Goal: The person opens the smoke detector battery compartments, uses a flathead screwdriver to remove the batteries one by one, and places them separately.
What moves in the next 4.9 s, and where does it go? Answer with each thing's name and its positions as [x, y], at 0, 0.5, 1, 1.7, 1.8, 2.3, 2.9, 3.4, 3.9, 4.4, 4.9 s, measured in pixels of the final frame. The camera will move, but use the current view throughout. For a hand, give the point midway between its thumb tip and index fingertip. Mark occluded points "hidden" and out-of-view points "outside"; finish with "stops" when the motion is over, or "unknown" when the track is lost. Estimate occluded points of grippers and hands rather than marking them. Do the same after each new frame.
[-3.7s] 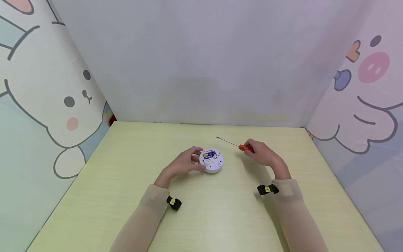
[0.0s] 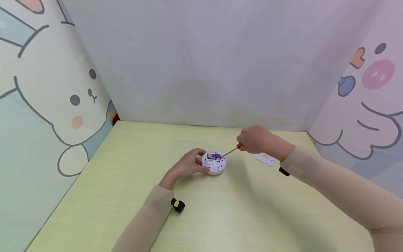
orange-handled screwdriver: [237, 148] [231, 149] [233, 148] [241, 150] [242, 150] [245, 154] [245, 159] stops
right hand: [246, 150] [241, 147] [243, 148] [248, 154] [249, 155] [251, 160] [252, 166] [250, 169] stops

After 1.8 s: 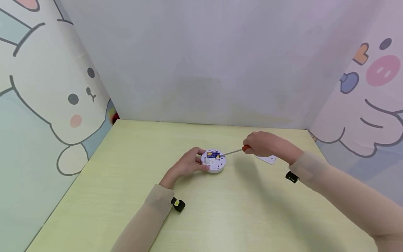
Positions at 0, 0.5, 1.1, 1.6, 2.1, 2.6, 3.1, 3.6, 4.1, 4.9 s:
orange-handled screwdriver: [242, 149] [245, 153] [246, 158] [245, 161] [245, 161] [245, 161] [246, 161] [248, 161] [250, 160] [248, 143]
right hand: [249, 154] [252, 159] [253, 165] [250, 168] [251, 169] [251, 169] [252, 169] [253, 168] [257, 167] [253, 150]

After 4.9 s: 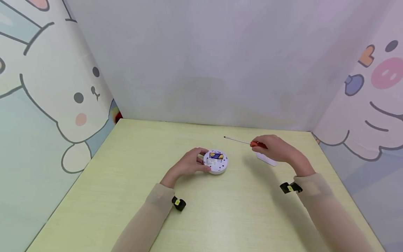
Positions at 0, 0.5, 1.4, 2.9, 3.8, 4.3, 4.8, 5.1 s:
right hand: [256, 151] [249, 148] stops

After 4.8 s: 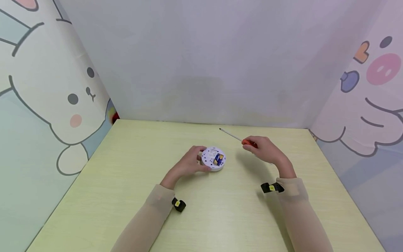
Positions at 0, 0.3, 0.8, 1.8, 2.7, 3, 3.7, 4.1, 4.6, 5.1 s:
orange-handled screwdriver: [244, 141] [243, 141] [243, 141] [243, 142] [243, 142] [244, 142] [249, 140] [249, 143] [248, 151] [245, 154]
right hand: [245, 148] [245, 148] [245, 148] [245, 149] [245, 149] [246, 149] [253, 147] [255, 150] [256, 157] [253, 160]

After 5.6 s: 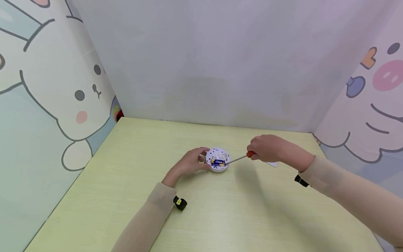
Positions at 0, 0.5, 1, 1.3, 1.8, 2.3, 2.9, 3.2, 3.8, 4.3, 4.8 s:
orange-handled screwdriver: [247, 155] [244, 155] [236, 156] [239, 156] [245, 155] [251, 158] [251, 163] [250, 165] [250, 166] [251, 166] [254, 167]
right hand: [255, 160] [254, 159] [249, 154] [251, 157] [254, 159] [259, 163] [260, 169] [258, 172] [257, 173] [258, 174] [262, 174]

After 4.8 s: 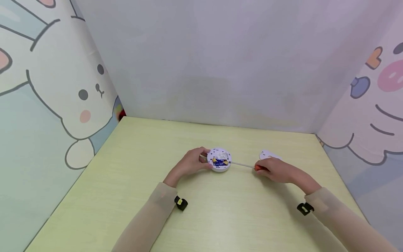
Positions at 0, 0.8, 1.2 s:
orange-handled screwdriver: [255, 167] [264, 149] [261, 140]
right hand: [263, 174] [267, 155] [264, 145]

